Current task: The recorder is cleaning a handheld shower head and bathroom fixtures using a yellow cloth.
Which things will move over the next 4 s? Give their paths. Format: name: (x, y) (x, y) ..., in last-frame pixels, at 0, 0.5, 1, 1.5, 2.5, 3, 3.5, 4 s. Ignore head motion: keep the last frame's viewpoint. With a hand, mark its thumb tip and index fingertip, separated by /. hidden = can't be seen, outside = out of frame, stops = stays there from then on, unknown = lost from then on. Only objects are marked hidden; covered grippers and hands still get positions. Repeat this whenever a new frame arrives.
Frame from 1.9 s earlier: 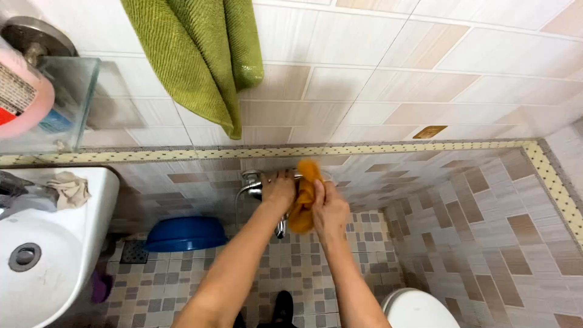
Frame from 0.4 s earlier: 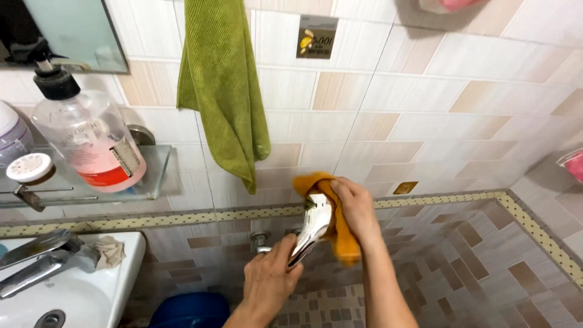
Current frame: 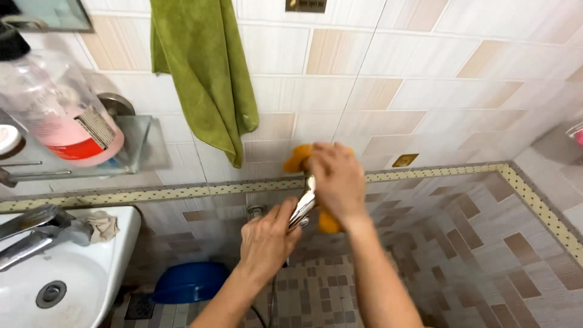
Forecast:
chrome handheld shower head: (305, 202) (309, 177) (287, 178) (278, 128) (285, 115) (303, 123) (304, 132) (283, 115)
orange-yellow cleaning cloth: (314, 178) (317, 196) (306, 173) (278, 172) (257, 188) (275, 232) (277, 250) (251, 224)
left hand: (297, 227)/(292, 201) (301, 226)/(293, 203) (295, 220)/(298, 213) (280, 210)/(287, 212) (284, 209)/(287, 192) (293, 215)/(293, 190) (313, 267)/(308, 246) (282, 219)/(281, 200)
right hand: (313, 161)/(315, 151) (347, 170)/(330, 158) (312, 187)/(308, 173) (281, 178)/(271, 167) (257, 160)/(263, 136) (299, 181)/(278, 161) (283, 192)/(256, 161) (268, 187)/(250, 169)

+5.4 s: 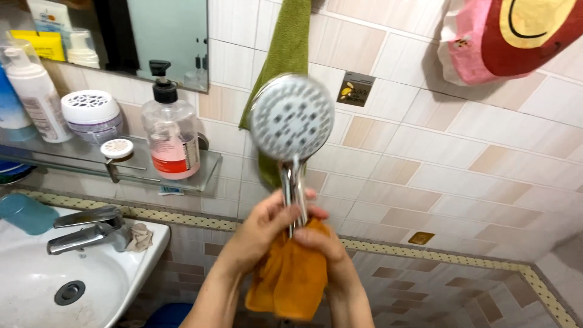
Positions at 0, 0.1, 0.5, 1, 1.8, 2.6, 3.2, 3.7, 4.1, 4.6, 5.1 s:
chrome handheld shower head: (292, 150) (292, 143) (266, 139) (350, 219) (345, 204) (329, 187) (328, 186) (318, 180) (312, 173) (311, 178) (311, 186)
orange-yellow cleaning cloth: (290, 273) (286, 268) (345, 228) (413, 240) (379, 219) (397, 195) (362, 216) (333, 221) (330, 236) (325, 220) (329, 223)
left hand: (290, 197)/(306, 187) (295, 203)/(311, 195) (254, 202)/(279, 190) (321, 251)/(333, 255) (319, 242)/(318, 217) (307, 235)/(310, 213) (306, 236)/(300, 210) (300, 226)/(286, 201) (299, 221)/(291, 199) (295, 226)/(287, 198) (293, 226)/(286, 199)
right hand: (300, 237)/(285, 222) (302, 223)/(293, 204) (372, 196)/(346, 180) (441, 151)/(375, 136) (432, 145)/(416, 113) (418, 144)/(447, 127) (382, 155)/(395, 145) (347, 187)/(352, 164) (330, 201)/(328, 190) (343, 175)/(341, 154) (348, 177)/(343, 159)

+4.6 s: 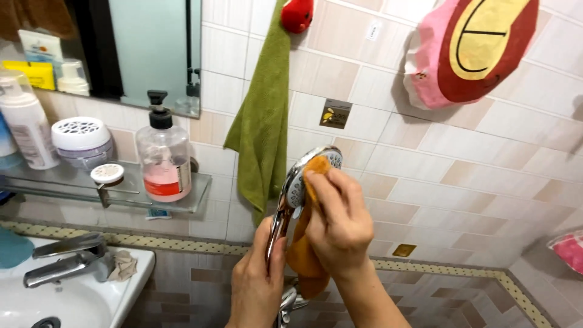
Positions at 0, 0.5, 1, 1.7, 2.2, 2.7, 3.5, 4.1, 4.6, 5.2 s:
chrome handheld shower head: (293, 195) (294, 203) (301, 201) (311, 200) (310, 204) (319, 220) (298, 201) (301, 201) (303, 200) (311, 210)
orange-yellow cleaning cloth: (308, 232) (311, 236) (316, 254) (327, 253) (343, 233) (393, 236) (328, 242) (340, 213) (337, 224) (351, 239)
left hand: (280, 242)/(271, 215) (277, 242)/(270, 217) (287, 240)/(280, 221) (290, 243)/(285, 223) (288, 246)/(285, 220) (282, 258)/(287, 232) (286, 244)/(298, 228) (289, 249)/(301, 230) (293, 246)/(307, 238) (293, 252)/(302, 230)
right hand: (322, 190)/(319, 171) (327, 192)/(322, 175) (330, 196)/(329, 178) (322, 207)/(321, 195) (331, 188)/(323, 173) (367, 180)/(363, 168) (340, 199)/(347, 202) (353, 197)/(352, 177) (351, 184)/(354, 166) (375, 193)/(366, 175)

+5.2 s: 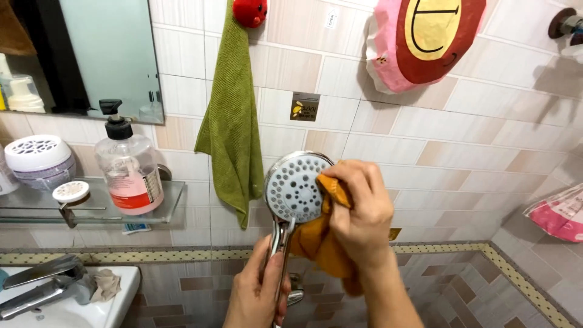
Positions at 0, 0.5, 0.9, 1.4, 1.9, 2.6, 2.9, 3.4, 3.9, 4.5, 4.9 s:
chrome handheld shower head: (291, 210) (296, 212) (294, 211) (273, 198) (281, 194) (290, 203) (294, 217) (294, 229) (310, 236) (304, 237) (300, 237)
orange-yellow cleaning cloth: (328, 232) (361, 232) (349, 219) (329, 220) (267, 234) (342, 220) (333, 200) (308, 195) (328, 215) (329, 228) (322, 225)
left hand: (277, 253)/(285, 231) (278, 252)/(278, 227) (284, 255)/(287, 232) (271, 240)/(277, 234) (269, 250)/(279, 259) (279, 261)/(280, 223) (289, 263)/(294, 238) (300, 264)/(301, 241) (298, 266)/(295, 238) (304, 255)/(308, 259) (299, 258)/(303, 255)
right hand: (347, 186)/(335, 169) (341, 188)/(330, 153) (315, 179)/(324, 168) (332, 188)/(334, 179) (283, 249)/(266, 228) (367, 208)/(358, 184) (339, 196)/(336, 158) (317, 195)/(301, 162) (332, 178)/(322, 176) (328, 175)/(312, 174) (317, 176)/(300, 177)

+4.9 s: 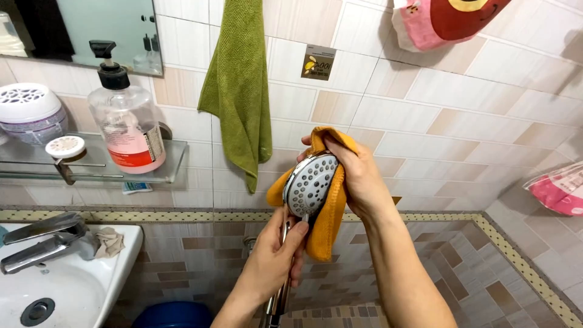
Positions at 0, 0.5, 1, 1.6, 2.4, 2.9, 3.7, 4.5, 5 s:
chrome handheld shower head: (305, 203) (295, 218) (301, 207) (354, 236) (306, 237) (296, 229) (327, 220) (334, 165) (349, 154)
orange-yellow cleaning cloth: (330, 191) (307, 194) (336, 196) (323, 217) (365, 208) (357, 209) (367, 251) (337, 231) (315, 238)
left hand: (304, 224)/(308, 221) (310, 238)/(307, 235) (307, 230)/(307, 221) (341, 271)/(347, 262) (306, 244)/(307, 239) (298, 226)/(295, 215) (326, 242)/(326, 241) (325, 252)/(328, 229) (294, 265)/(305, 254)
right hand: (327, 139)/(308, 139) (308, 183)/(276, 157) (334, 153)/(306, 148) (374, 195)/(326, 191) (318, 225)/(323, 215) (304, 215)/(306, 194) (386, 199)/(323, 189) (353, 174)/(365, 144) (325, 185)/(310, 163)

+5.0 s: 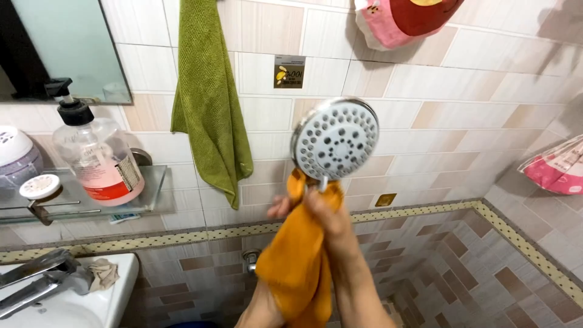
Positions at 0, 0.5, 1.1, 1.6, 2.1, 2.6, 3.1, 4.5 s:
chrome handheld shower head: (326, 164) (283, 150) (292, 173) (235, 215) (186, 178) (273, 163) (260, 200) (256, 241)
orange-yellow cleaning cloth: (299, 255) (258, 264) (249, 288) (239, 319) (268, 295) (289, 204) (291, 174) (296, 273)
left hand: (282, 284)/(294, 271) (294, 309)/(290, 283) (256, 262)/(254, 245) (225, 235)/(245, 230) (186, 194)/(204, 188) (267, 202)/(286, 195) (255, 217)/(275, 218) (269, 277)/(253, 279)
right hand: (302, 199)/(288, 177) (255, 222)/(253, 201) (261, 230)/(251, 226) (230, 296)/(231, 263) (264, 287)/(265, 271) (266, 226)/(271, 183) (289, 192)/(255, 179) (294, 259)/(297, 247)

